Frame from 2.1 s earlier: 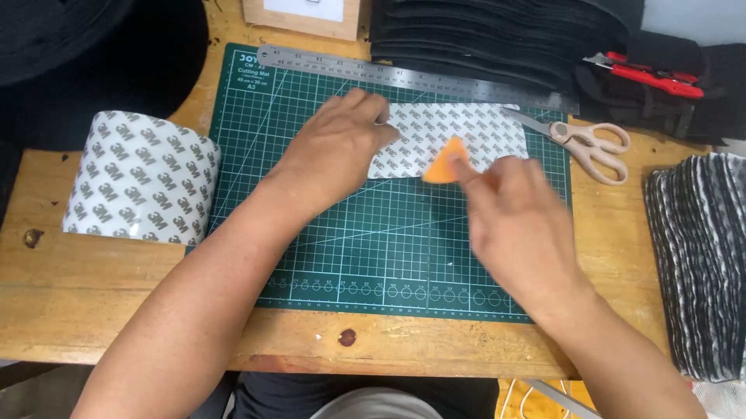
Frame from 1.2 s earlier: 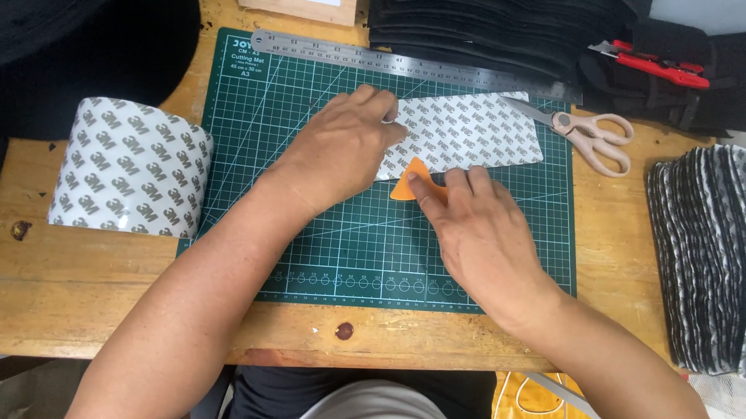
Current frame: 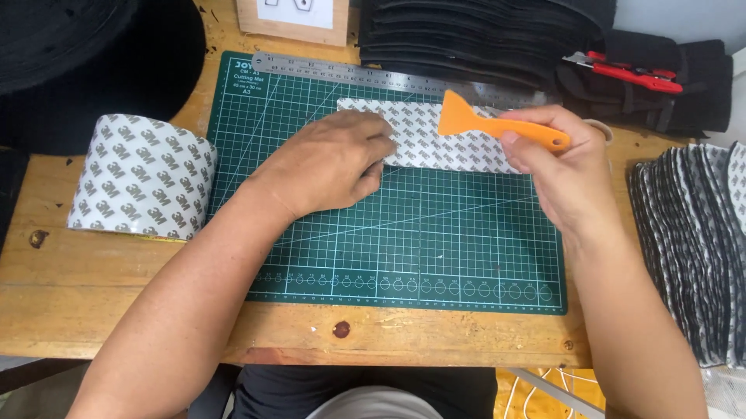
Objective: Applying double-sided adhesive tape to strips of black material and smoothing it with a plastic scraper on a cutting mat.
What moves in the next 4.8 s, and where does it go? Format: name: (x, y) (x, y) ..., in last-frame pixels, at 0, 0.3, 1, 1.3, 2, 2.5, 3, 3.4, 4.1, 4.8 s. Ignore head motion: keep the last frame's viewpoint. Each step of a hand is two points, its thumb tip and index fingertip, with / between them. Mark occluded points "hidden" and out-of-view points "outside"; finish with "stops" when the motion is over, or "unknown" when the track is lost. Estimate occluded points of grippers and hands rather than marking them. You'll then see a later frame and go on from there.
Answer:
orange plastic scraper: (499, 128) (504, 131) (473, 135) (463, 136) (425, 133) (417, 134) (412, 134) (408, 134) (398, 137) (399, 141)
black strip covered with white 3M tape: (431, 135) (436, 145) (422, 144) (419, 144) (427, 146) (426, 147) (429, 148) (429, 149) (432, 149) (437, 148)
left hand: (377, 171)/(386, 159) (370, 171)/(389, 160) (353, 154)/(368, 152) (352, 156)/(367, 155) (353, 146)/(367, 153) (356, 145)/(369, 154) (356, 147)/(369, 153) (358, 148)/(370, 155) (360, 156)/(372, 161) (351, 161)/(373, 157)
right hand: (506, 137)/(509, 113) (510, 121)/(506, 115) (461, 148)/(462, 134) (452, 150)/(452, 135) (413, 149)/(411, 134) (410, 150)/(407, 134) (406, 150)/(403, 137) (404, 151)/(401, 136) (383, 152)/(390, 145) (389, 158)/(384, 154)

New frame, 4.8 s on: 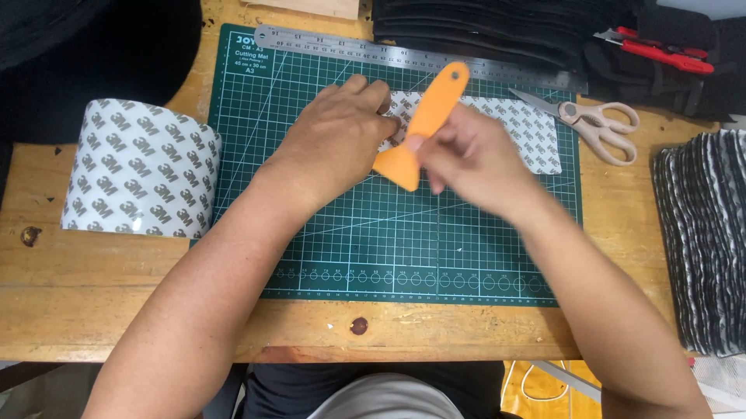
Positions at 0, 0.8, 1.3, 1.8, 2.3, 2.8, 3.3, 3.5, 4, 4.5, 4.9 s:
orange plastic scraper: (423, 126) (540, 77) (589, 64) (588, 66) (568, 74) (497, 104) (488, 108) (485, 109) (480, 113) (474, 117) (561, 67)
black strip covered with white 3M tape: (459, 133) (458, 132) (474, 121) (478, 115) (474, 116) (454, 125) (453, 125) (453, 125) (452, 125) (451, 126) (456, 152)
left hand: (367, 146)/(389, 142) (401, 157)/(391, 123) (421, 147)/(409, 123) (421, 126)/(410, 114) (415, 133)/(405, 116) (401, 172)/(413, 139) (402, 168)/(411, 141) (402, 168)/(411, 140) (400, 167)/(410, 141) (399, 164)/(410, 142) (399, 164)/(399, 148)
right hand: (412, 145)/(407, 140) (537, 84)/(527, 82) (583, 63)/(580, 60) (581, 70)/(574, 68) (557, 83)/(549, 74) (479, 121)/(479, 116) (467, 135)/(468, 125) (465, 138)/(466, 128) (464, 144)/(461, 132) (461, 148)/(452, 132) (532, 80)/(536, 73)

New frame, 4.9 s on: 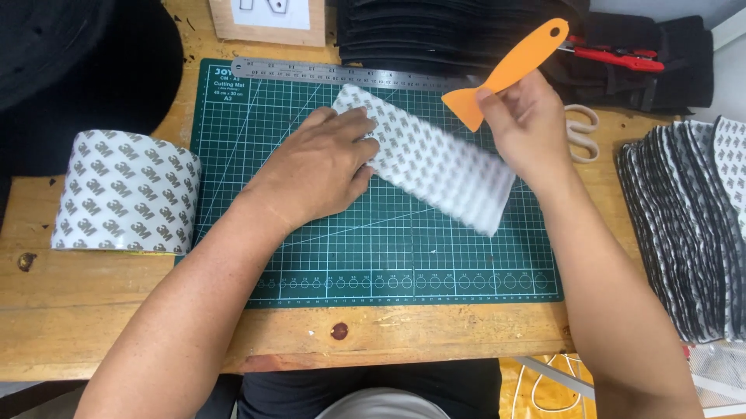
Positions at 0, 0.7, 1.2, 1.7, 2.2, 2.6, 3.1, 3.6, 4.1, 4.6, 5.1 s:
orange plastic scraper: (505, 76) (462, 93) (439, 87) (434, 114) (433, 145) (429, 172) (425, 207) (424, 236) (482, 93) (485, 90) (512, 76)
black strip covered with white 3M tape: (422, 159) (409, 215) (405, 216) (402, 216) (400, 214) (399, 214) (399, 215) (399, 216) (383, 198) (385, 192) (398, 171)
left hand: (370, 174)/(370, 160) (375, 169)/(377, 147) (396, 185)/(393, 139) (396, 184)/(393, 137) (393, 182)/(394, 136) (393, 183)/(393, 136) (394, 182)/(391, 135) (392, 184)/(393, 137) (420, 197)/(398, 133) (408, 225)/(423, 145) (426, 192)/(409, 119)
right hand: (481, 89)/(484, 83) (446, 113)/(440, 107) (433, 112)/(438, 111) (430, 141)/(433, 139) (431, 174)/(421, 166) (430, 197)/(436, 199) (430, 226)/(436, 231) (433, 255)/(439, 260) (474, 105)/(453, 93) (477, 104)/(462, 101) (501, 87)/(489, 82)

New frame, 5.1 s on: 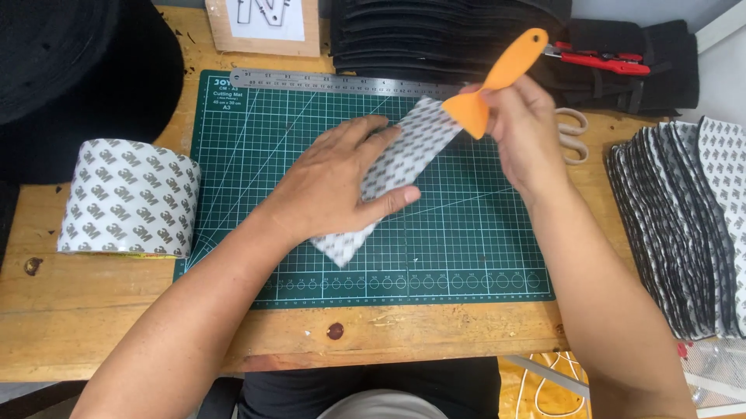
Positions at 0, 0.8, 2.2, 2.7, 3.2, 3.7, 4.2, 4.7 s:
orange plastic scraper: (495, 81) (533, 73) (506, 82) (478, 86) (475, 87) (453, 95) (446, 95) (437, 105)
black strip covered with white 3M tape: (388, 175) (402, 129) (391, 157) (403, 196) (393, 219) (389, 221) (386, 220) (378, 216)
left hand: (414, 194)/(398, 125) (353, 161)/(369, 132) (348, 154)/(368, 155) (352, 184)/(383, 185) (377, 195)/(383, 170) (391, 194)/(392, 150) (390, 195)/(391, 150) (390, 178)/(394, 146)
right hand: (485, 93)/(474, 88) (524, 82)/(521, 82) (494, 85)/(488, 76) (465, 106)/(461, 85) (455, 105)/(455, 85) (439, 120)/(440, 98) (436, 118)/(436, 122) (434, 129)/(432, 135)

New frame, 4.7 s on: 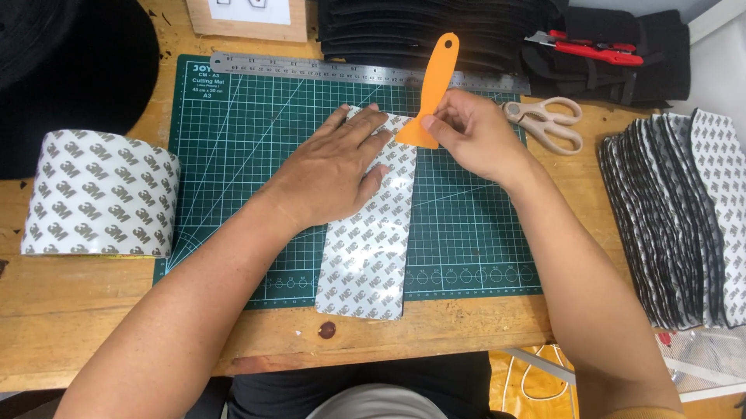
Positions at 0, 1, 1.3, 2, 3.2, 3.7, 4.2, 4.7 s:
orange plastic scraper: (432, 94) (413, 120) (408, 130) (401, 150) (384, 164) (379, 176) (379, 163) (357, 201)
black strip covered with white 3M tape: (372, 211) (364, 210) (362, 209) (361, 207) (358, 196) (360, 192) (366, 183) (366, 183)
left hand: (384, 171)/(387, 138) (369, 160)/(390, 134) (375, 159)/(389, 137) (380, 159)/(381, 148) (372, 163)/(378, 148) (376, 158)/(381, 144) (373, 168)/(368, 164) (377, 162)/(389, 137)
right hand: (429, 120)/(427, 126) (415, 149)/(413, 155) (417, 157)/(414, 163) (411, 172)/(408, 178) (396, 187)/(395, 194) (387, 201)/(390, 210) (380, 198)/(386, 199) (362, 229)/(373, 231)

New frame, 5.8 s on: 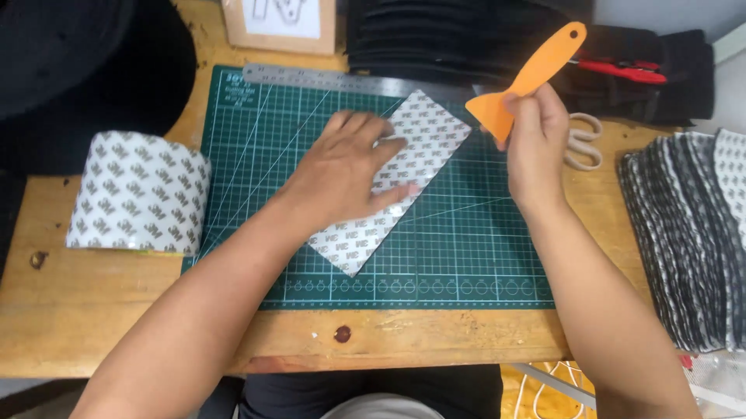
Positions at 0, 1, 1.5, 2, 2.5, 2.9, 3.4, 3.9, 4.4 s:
orange plastic scraper: (526, 83) (523, 86) (550, 82) (557, 81) (475, 104) (432, 132) (409, 133) (401, 134) (400, 139)
black strip covered with white 3M tape: (388, 182) (395, 162) (392, 141) (404, 144) (395, 151) (386, 151) stops
left hand: (410, 190)/(401, 148) (402, 181)/(421, 149) (380, 118)/(382, 110) (383, 170)/(386, 142) (371, 185)/(383, 166) (359, 181)/(380, 165) (360, 175)/(377, 168) (366, 176)/(378, 170) (373, 177)/(373, 177)
right hand: (510, 98)/(496, 93) (515, 93)/(497, 88) (544, 84)/(529, 78) (545, 87)/(533, 77) (458, 129)/(450, 123) (418, 154)/(420, 154) (411, 158)/(408, 165) (406, 159)/(405, 165) (405, 165)/(406, 171)

